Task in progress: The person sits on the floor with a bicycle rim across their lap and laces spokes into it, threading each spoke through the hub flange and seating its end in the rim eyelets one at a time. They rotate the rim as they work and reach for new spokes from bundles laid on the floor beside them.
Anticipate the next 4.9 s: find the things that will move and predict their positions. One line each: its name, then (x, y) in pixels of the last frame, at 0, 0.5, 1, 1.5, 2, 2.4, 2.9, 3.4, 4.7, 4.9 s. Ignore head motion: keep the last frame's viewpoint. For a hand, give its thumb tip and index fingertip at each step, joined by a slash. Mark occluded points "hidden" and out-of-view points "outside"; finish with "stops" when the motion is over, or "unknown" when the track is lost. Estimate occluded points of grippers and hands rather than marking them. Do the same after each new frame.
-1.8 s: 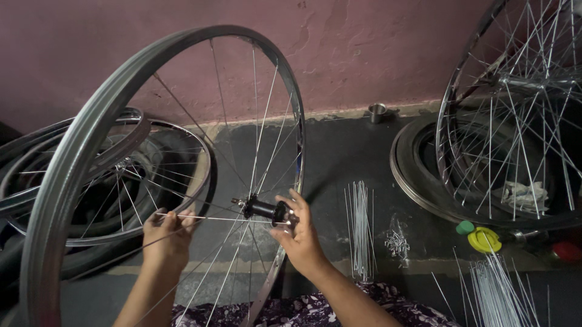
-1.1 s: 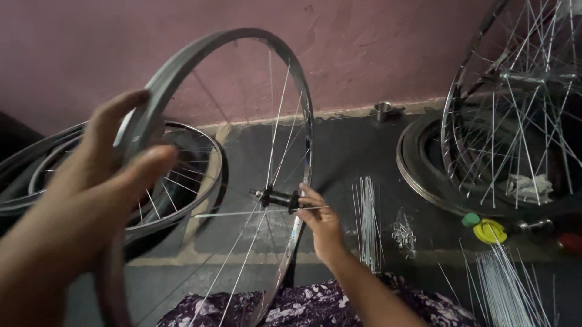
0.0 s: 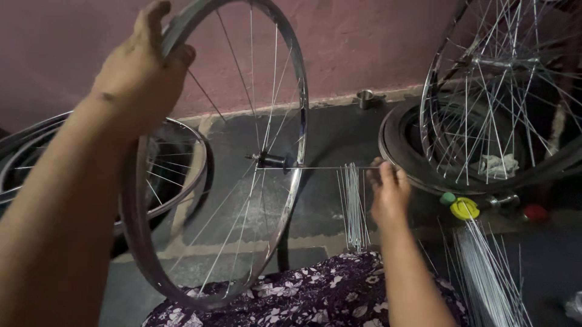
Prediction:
partly laced silver bicycle wheel with black hub: (216, 154) (210, 147) (214, 151) (201, 159) (208, 149) (195, 150) (197, 146) (197, 147) (191, 147) (190, 147)
thin steel spoke: hidden hidden hidden hidden hidden (355, 137) (320, 144) (336, 165) stops
left hand: (185, 53)/(157, 7) (176, 42)/(154, 21) (176, 59)/(152, 23) (159, 66)/(143, 67) (176, 32)/(161, 32) (153, 55)/(134, 34) (143, 58)/(140, 35) (140, 64)/(142, 35) (132, 63)/(137, 36) (132, 60)/(137, 35)
right hand: (386, 165)/(386, 164) (422, 170)/(421, 172) (364, 212)/(364, 213) (359, 210)/(361, 210) (359, 209)/(362, 207) (370, 174)/(367, 164) (370, 187)/(359, 165) (384, 166)/(363, 168) (384, 160)/(365, 164) (383, 159)/(364, 164)

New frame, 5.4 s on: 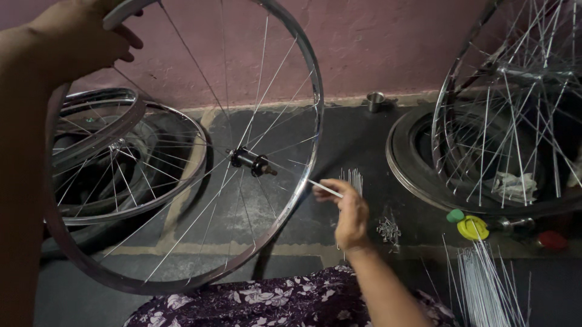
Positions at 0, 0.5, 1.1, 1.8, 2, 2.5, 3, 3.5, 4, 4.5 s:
partly laced silver bicycle wheel with black hub: (186, 139) (184, 145) (192, 162) (223, 167) (214, 172) (218, 172) (216, 176) (220, 175) (219, 176) (213, 178)
thin steel spoke: (307, 180) (307, 188) (263, 166) (245, 169) (245, 177) (214, 172) hidden hidden hidden hidden
left hand: (127, 49)/(140, 10) (113, 59)/(118, 21) (132, 92)/(126, 45) (190, 162)/(200, 176) (215, 167)/(224, 168) (179, 164)/(170, 156) (158, 129)/(153, 132) (200, 95)/(188, 90) (147, 139)/(170, 123) (138, 224)/(106, 158)
right hand: (347, 195)/(325, 185) (343, 208)/(336, 200) (319, 191)/(315, 186) (268, 186)/(282, 167) (264, 193)/(278, 173) (267, 195)/(281, 177) (263, 195)/(276, 176) (265, 197)/(278, 177) (267, 193)/(280, 173) (281, 181)/(278, 177)

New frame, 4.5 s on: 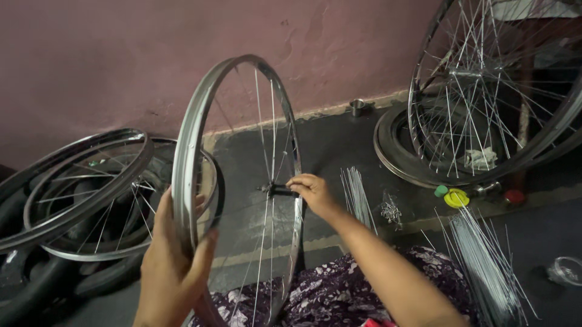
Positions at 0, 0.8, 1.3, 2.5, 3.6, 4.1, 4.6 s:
partly laced silver bicycle wheel with black hub: (241, 193) (279, 162) (281, 156) (283, 154) (275, 162) stops
left hand: (206, 233)/(172, 187) (234, 120)/(221, 101) (260, 96)/(251, 75) (263, 114)/(271, 53) (254, 80)/(251, 65) stops
right hand: (291, 188)/(288, 185) (311, 213)/(307, 212) (294, 211)/(292, 207) (296, 164)/(289, 160) (288, 163)/(289, 160) stops

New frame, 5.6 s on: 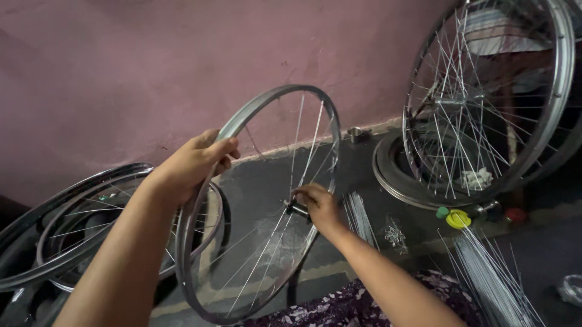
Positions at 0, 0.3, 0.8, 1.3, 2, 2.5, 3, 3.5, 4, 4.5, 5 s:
partly laced silver bicycle wheel with black hub: (259, 202) (259, 211) (263, 216) (227, 218) (223, 215) (237, 213) (270, 206) (293, 218) (301, 213) stops
left hand: (233, 141)/(236, 151) (228, 181)/(245, 168) (226, 244)/(240, 212) (184, 301)/(200, 297) (170, 300)/(186, 293) (210, 314)/(208, 297) (285, 244)/(281, 233) (333, 269)/(345, 260) (341, 266)/(342, 263) (341, 256)/(347, 254) (339, 253)/(345, 251)
right hand: (299, 197)/(294, 193) (292, 204)/(288, 200) (302, 234)/(298, 224) (374, 241)/(369, 235) (405, 249)/(404, 249) (390, 237)/(394, 236) outside outside outside (391, 326)/(385, 317) (364, 266)/(364, 256)

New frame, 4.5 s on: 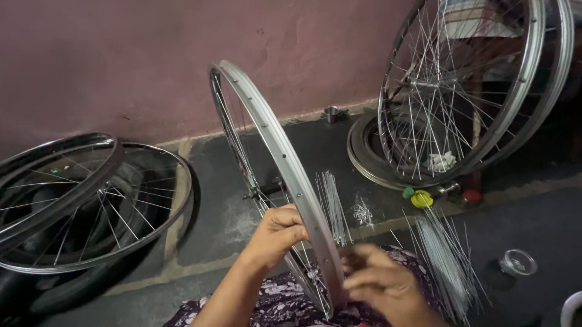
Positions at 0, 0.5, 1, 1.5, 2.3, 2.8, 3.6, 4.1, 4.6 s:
partly laced silver bicycle wheel with black hub: (276, 189) (273, 190) (274, 189) (273, 190) (270, 191) (271, 192) (269, 191) (268, 191) (263, 192)
right hand: (353, 296)/(347, 288) (330, 240)/(330, 231) (323, 238)/(323, 229) (321, 237)/(324, 230) (317, 242)/(322, 235) (318, 239)/(323, 234) (315, 234)/(319, 229) (313, 235)/(317, 229) (309, 249)/(310, 240)

